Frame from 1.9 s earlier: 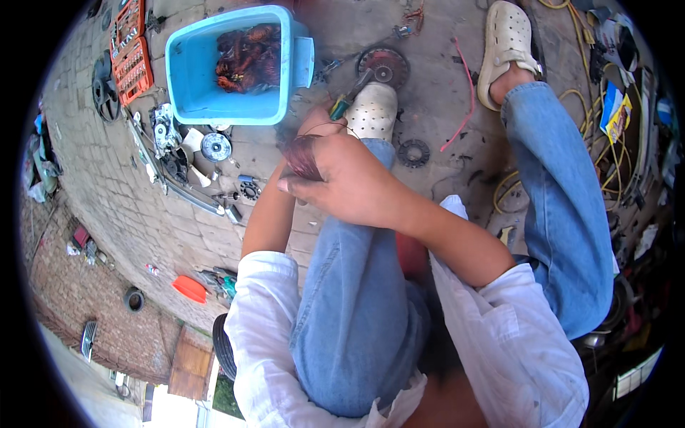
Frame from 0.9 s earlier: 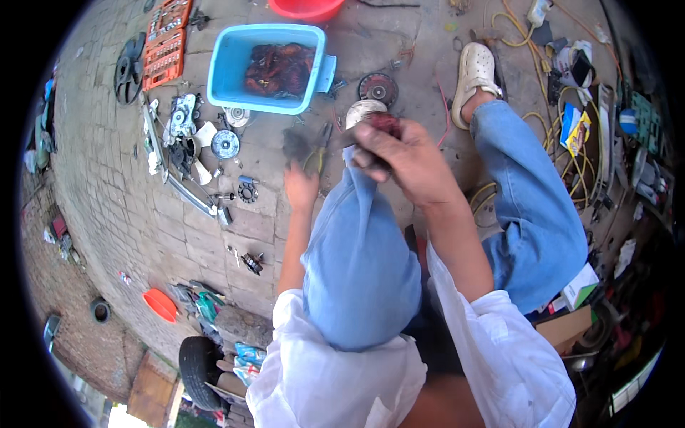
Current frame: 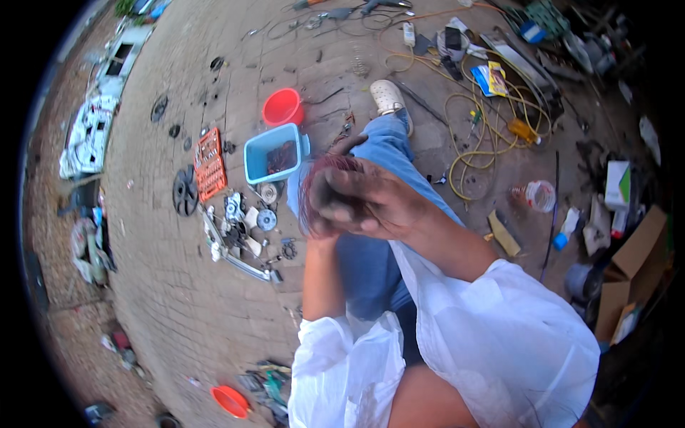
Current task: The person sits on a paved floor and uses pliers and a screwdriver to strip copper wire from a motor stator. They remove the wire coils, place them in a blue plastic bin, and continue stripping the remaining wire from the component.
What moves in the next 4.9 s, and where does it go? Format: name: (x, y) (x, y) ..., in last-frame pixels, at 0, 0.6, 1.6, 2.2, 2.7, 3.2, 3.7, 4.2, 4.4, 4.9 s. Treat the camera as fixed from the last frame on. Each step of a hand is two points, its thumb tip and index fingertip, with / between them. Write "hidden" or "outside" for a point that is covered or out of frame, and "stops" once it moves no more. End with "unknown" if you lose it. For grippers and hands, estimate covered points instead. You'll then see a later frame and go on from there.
bundle of copper wire: (326, 184) (385, 152) (367, 163) (366, 237) (381, 264) (371, 149) (385, 83) (402, 71) (403, 72) (418, 70)
left hand: (356, 179)/(348, 149) (327, 221)/(330, 210) (331, 217)/(334, 205) (354, 239)/(338, 237) (358, 210)/(341, 197) (299, 210)/(301, 211) (329, 215)/(314, 217) (337, 213)/(321, 213) (338, 211)/(322, 211) (335, 191)/(324, 188)
right hand: (330, 169)/(314, 201) (372, 194)/(351, 147) (369, 208)/(345, 179) (376, 257)/(358, 250) (401, 268)/(379, 270) (369, 175)/(362, 177) (381, 78)/(385, 87) (398, 59)/(405, 68) (403, 57)/(400, 64) (416, 57)/(415, 63)

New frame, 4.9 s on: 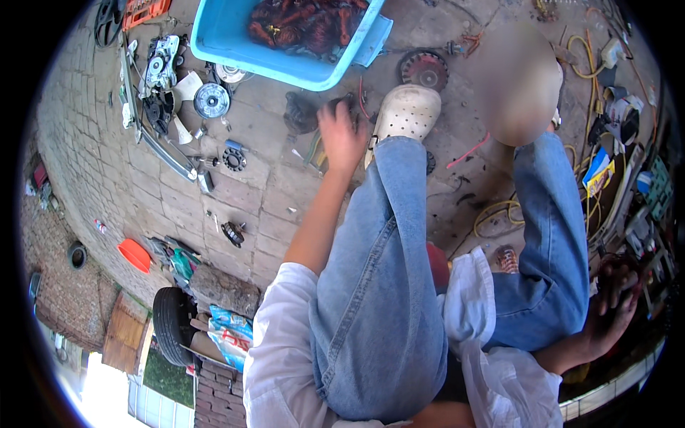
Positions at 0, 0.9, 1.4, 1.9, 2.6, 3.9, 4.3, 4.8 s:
bundle of copper wire: (619, 278) (622, 272) (590, 241) (462, 121) (530, 103) (504, 91) (497, 101) (503, 91)
long flathead screwdriver: (337, 181) (337, 181) (321, 188) (399, 105) (511, 67) (467, 93) (460, 97) (465, 91)
left hand: (361, 119)/(347, 103) (308, 151)/(297, 152) (283, 172)/(281, 175) (287, 105)/(304, 80) (443, 80)/(416, 56) (402, 75)/(406, 60) (399, 76)/(405, 61) (361, 190)/(378, 206)
right hand: (631, 292)/(629, 265) (635, 288)/(633, 259) (593, 238)/(587, 226) (439, 126)/(435, 112) (508, 98)/(509, 108) (491, 114)/(506, 111) (480, 118)/(498, 119) (497, 112)/(505, 112)

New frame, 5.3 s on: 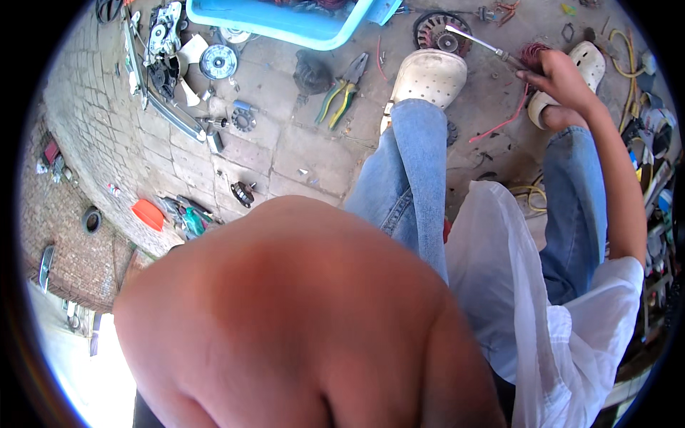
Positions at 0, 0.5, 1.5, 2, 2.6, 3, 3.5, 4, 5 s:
bundle of copper wire: (534, 57) (535, 48) (527, 60) (541, 64) (535, 70) (532, 54) (528, 55) (531, 59) (531, 53)
left hand: outside outside (444, 37)/(450, 31) (428, 22)/(423, 14) (439, 36)/(437, 12) (450, 20)/(449, 5) (429, 27)/(428, 15) (434, 40)/(440, 18) (439, 51)/(444, 21)
right hand: (525, 74)/(546, 75) (521, 65)/(540, 66) (509, 76)/(523, 77) (523, 82)/(547, 84) (514, 85)/(538, 88) (518, 72)/(542, 68) (514, 74)/(538, 73) (518, 77)/(538, 75) (517, 71)/(532, 77)

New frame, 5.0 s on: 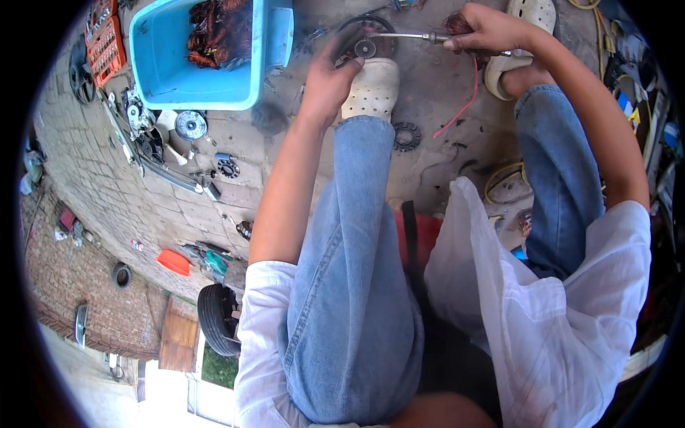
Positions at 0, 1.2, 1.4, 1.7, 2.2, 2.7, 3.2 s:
bundle of copper wire: (459, 24) (430, 24) (435, 26) (440, 28) (475, 54) (423, 19) (420, 61)
long flathead screwdriver: (428, 36) (408, 36) (411, 37) (413, 38) (441, 6) stops
left hand: (362, 62)/(359, 30) (378, 58)/(376, 28) (413, 78)/(399, 26) (385, 79)/(370, 37) (362, 38)/(344, 27) (349, 11)/(338, 2) (406, 51)/(396, 39)
right hand: (449, 50)/(471, 49) (419, 43)/(447, 40) (409, 43)/(437, 49) (422, 43)/(455, 43) (461, 61)/(477, 63) (397, 21)/(420, 38) (406, 40)/(402, 42)

